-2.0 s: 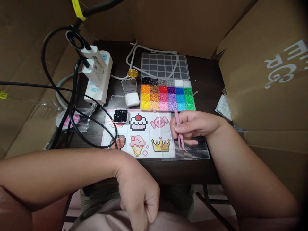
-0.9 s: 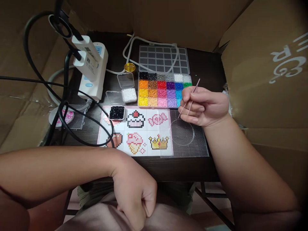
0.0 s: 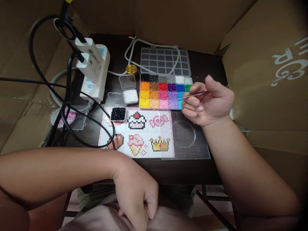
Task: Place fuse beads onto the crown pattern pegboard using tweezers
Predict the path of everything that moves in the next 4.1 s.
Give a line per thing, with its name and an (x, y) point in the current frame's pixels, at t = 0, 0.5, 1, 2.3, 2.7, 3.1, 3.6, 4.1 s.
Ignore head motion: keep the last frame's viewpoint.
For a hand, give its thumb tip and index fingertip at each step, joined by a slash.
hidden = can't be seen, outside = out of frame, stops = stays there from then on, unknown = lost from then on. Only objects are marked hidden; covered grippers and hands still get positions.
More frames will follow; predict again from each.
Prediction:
pink tweezers: (193, 95) (195, 94) (197, 93) (187, 124) stops
left hand: (134, 230)/(129, 213) (135, 224)/(127, 219) (129, 210)/(128, 201) (132, 216)/(131, 205) (134, 217)/(132, 206) (135, 217)/(132, 207) (135, 215)/(133, 209) (134, 217)/(131, 210)
right hand: (203, 74)/(194, 88) (205, 71)/(199, 90) (206, 73)/(198, 88) (188, 110)/(183, 133) (188, 114)/(182, 132) (187, 115)/(182, 133) stops

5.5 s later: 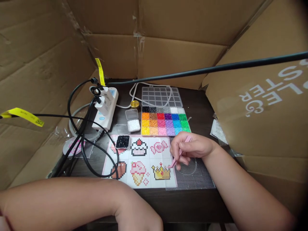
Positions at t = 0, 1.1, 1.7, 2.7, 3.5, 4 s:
pink tweezers: (180, 152) (179, 152) (184, 155) (187, 154) (186, 152) (183, 156)
left hand: outside outside outside outside outside (136, 169)/(133, 172)
right hand: (180, 145)/(177, 160) (180, 146)/(176, 159) (180, 146)/(184, 164) (179, 145)/(189, 163) (177, 142)/(186, 159) (171, 141)/(182, 157)

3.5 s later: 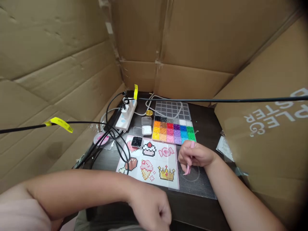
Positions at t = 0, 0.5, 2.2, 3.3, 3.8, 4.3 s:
small clear box of black beads: (137, 142) (137, 142) (136, 132) stops
pixel-art pattern sheet: (148, 160) (148, 160) (148, 160) (147, 161) (130, 183) (142, 163)
left hand: (159, 230)/(152, 221) (146, 166)/(142, 168) (135, 136)/(130, 136) (160, 214)/(159, 174) (126, 205)/(139, 198) unknown
right hand: (182, 148)/(190, 165) (177, 146)/(186, 162) (177, 148)/(183, 162) (180, 149)/(187, 164) (185, 148)/(191, 163) (200, 136)/(191, 134)

